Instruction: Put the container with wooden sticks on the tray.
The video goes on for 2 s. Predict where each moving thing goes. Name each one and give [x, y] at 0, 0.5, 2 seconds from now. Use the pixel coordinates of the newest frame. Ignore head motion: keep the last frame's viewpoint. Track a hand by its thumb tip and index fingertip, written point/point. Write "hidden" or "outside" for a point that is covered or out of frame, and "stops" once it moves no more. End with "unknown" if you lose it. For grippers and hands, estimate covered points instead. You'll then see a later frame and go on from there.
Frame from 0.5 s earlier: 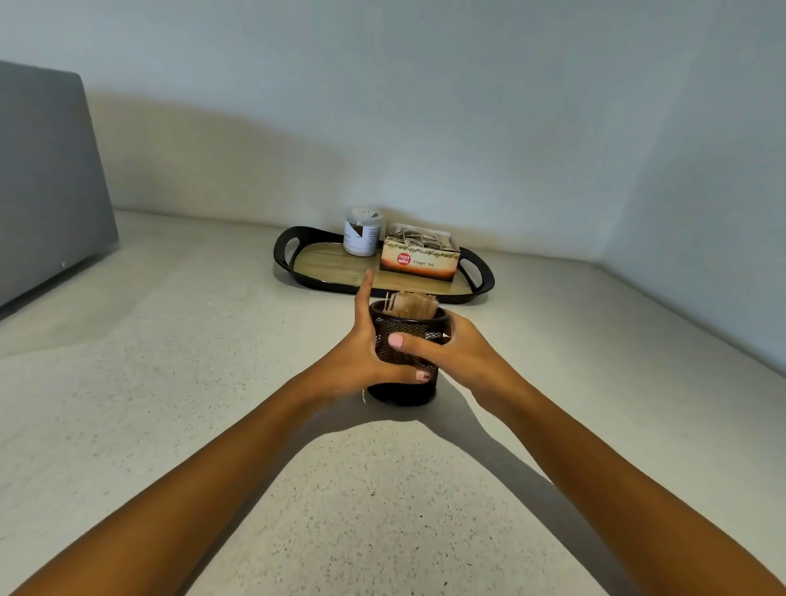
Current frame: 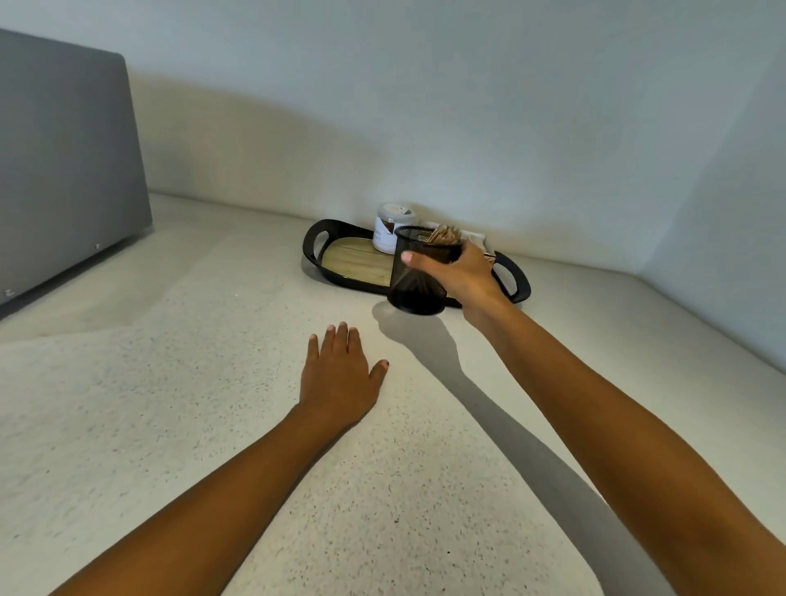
black mesh cup with wooden sticks: [422, 269] [386, 248] [387, 241]
left hand: [383, 355]/[352, 320] [382, 356]/[353, 319] [363, 349]/[354, 339]
right hand: [401, 252]/[429, 241] [364, 231]/[409, 234] [405, 362]/[405, 359]

